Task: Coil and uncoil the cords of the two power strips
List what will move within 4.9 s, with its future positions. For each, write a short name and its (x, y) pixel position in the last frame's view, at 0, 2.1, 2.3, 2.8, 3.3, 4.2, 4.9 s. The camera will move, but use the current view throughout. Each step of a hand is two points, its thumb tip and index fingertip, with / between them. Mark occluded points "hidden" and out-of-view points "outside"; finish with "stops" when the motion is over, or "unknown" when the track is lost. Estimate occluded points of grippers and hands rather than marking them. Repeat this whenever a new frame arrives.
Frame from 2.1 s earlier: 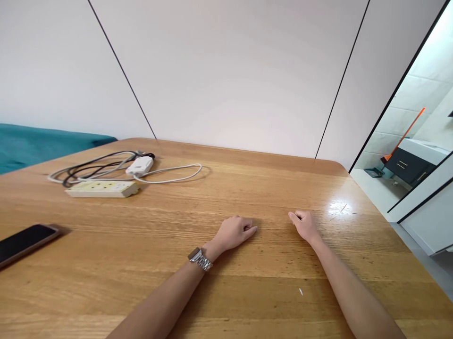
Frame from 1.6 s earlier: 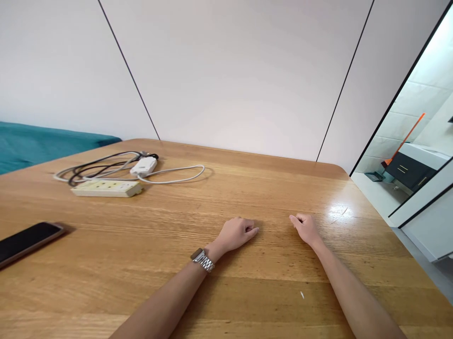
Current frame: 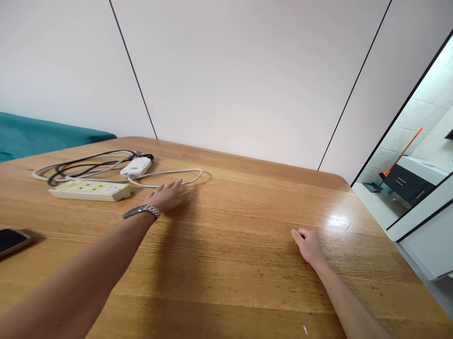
cream power strip with black cord: (92, 191) hidden (258, 283) (354, 285) stops
white power strip with grey cord: (136, 168) (265, 203) (269, 202) (286, 210) (287, 210) (283, 208) (287, 210)
right hand: (293, 230)/(302, 243) (304, 226)/(302, 227) (323, 223)/(321, 223) (344, 218)/(341, 217) (253, 231)/(253, 225) (286, 219)/(287, 220) (266, 236)/(267, 246)

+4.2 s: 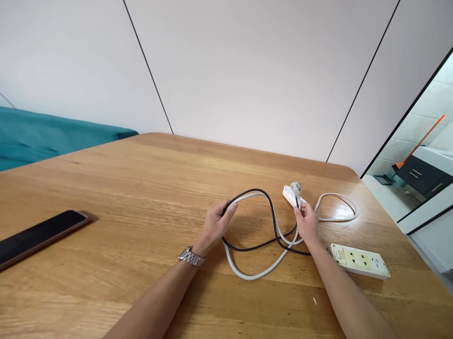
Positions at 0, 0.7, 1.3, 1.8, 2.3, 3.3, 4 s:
cream power strip with black cord: (359, 261) (359, 261) (363, 261) (367, 253) (370, 254) (365, 254) (364, 254)
left hand: (236, 204)/(226, 216) (244, 203)/(240, 210) (237, 207)/(240, 205) (235, 210)/(234, 216) (230, 197)/(242, 204) (238, 205)/(249, 215) (238, 204)/(250, 208)
right hand: (295, 207)/(296, 208) (277, 221)/(278, 231) (291, 240)/(294, 240) (302, 224)/(301, 220) (319, 224)/(323, 224) (275, 242)/(280, 245) (275, 241)/(268, 248)

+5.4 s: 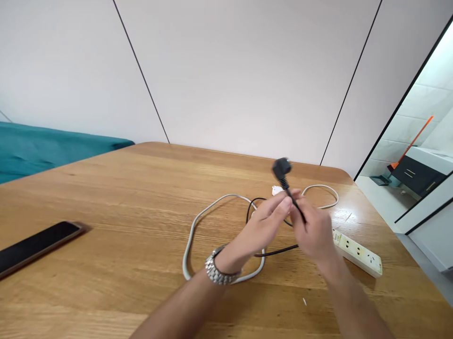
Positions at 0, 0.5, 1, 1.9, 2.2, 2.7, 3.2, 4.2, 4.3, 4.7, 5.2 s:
cream power strip with black cord: hidden (347, 248) hidden (340, 250) (323, 251) (319, 251) (294, 247) (311, 256) (308, 259) (304, 260) (334, 251)
right hand: (294, 206)/(292, 213) (237, 252)/(236, 258) (312, 188)/(313, 205) (284, 221)/(285, 215) (296, 219)/(303, 225) (294, 195)/(283, 200) (285, 241)/(293, 211) (312, 270)/(312, 244) (309, 275)/(307, 245) (297, 279)/(301, 241) (295, 253)/(294, 243)

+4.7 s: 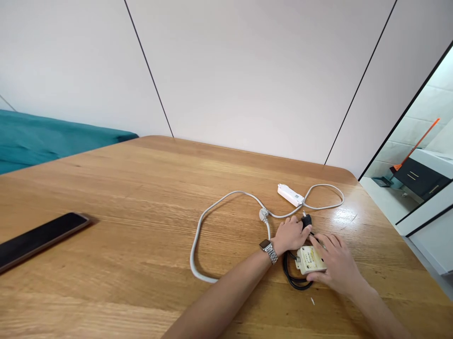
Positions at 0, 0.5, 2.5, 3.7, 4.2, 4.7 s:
cream power strip with black cord: (316, 259) (346, 252) (392, 251) stops
left hand: (310, 226)/(302, 230) (267, 210)/(266, 214) (132, 164)/(146, 207) (172, 143)/(165, 171) (294, 188)/(275, 198) (290, 179)/(271, 190)
right hand: (304, 278)/(308, 240) (301, 252)/(300, 242) (254, 206)/(262, 211) (272, 218)/(282, 220) (292, 181)/(288, 184) (296, 177)/(290, 178)

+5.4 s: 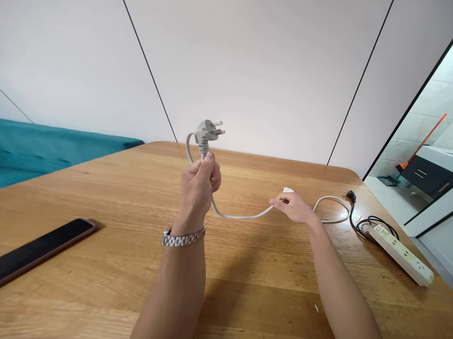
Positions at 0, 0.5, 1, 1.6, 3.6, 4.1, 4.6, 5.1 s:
white power strip with grey cord: (290, 192) (295, 200) (293, 201) (294, 200) (333, 207) (342, 217) (319, 226) (299, 269)
left hand: (216, 150)/(213, 177) (223, 161)/(218, 184) (249, 164)/(235, 186) (252, 162)/(255, 179) (102, 154)/(105, 186) (155, 146)/(142, 179) (280, 178)/(252, 196) (300, 191)/(284, 197)
right hand: (269, 202)/(279, 211) (329, 169)/(320, 185) (313, 171)/(309, 188) (324, 173)/(315, 191) (312, 220)/(324, 233) (313, 231)/(321, 238) (307, 177)/(305, 185) (305, 181)/(270, 181)

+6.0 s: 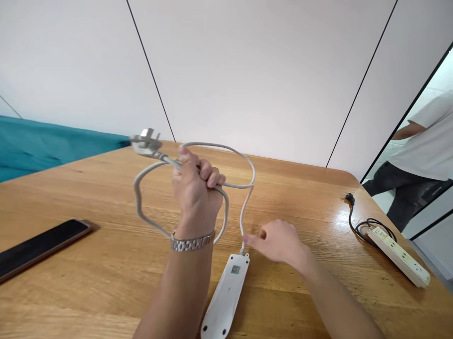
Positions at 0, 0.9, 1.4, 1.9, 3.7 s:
white power strip with grey cord: (226, 296) (287, 223) (318, 205) (293, 196) (284, 300)
left hand: (189, 136)/(196, 168) (177, 147)/(183, 174) (254, 158)/(239, 179) (278, 168)/(266, 187) (316, 225)/(294, 239)
right hand: (239, 239)/(262, 252) (278, 203)/(281, 205) (316, 178)/(312, 185) (280, 199)/(295, 177) (298, 204)/(298, 207)

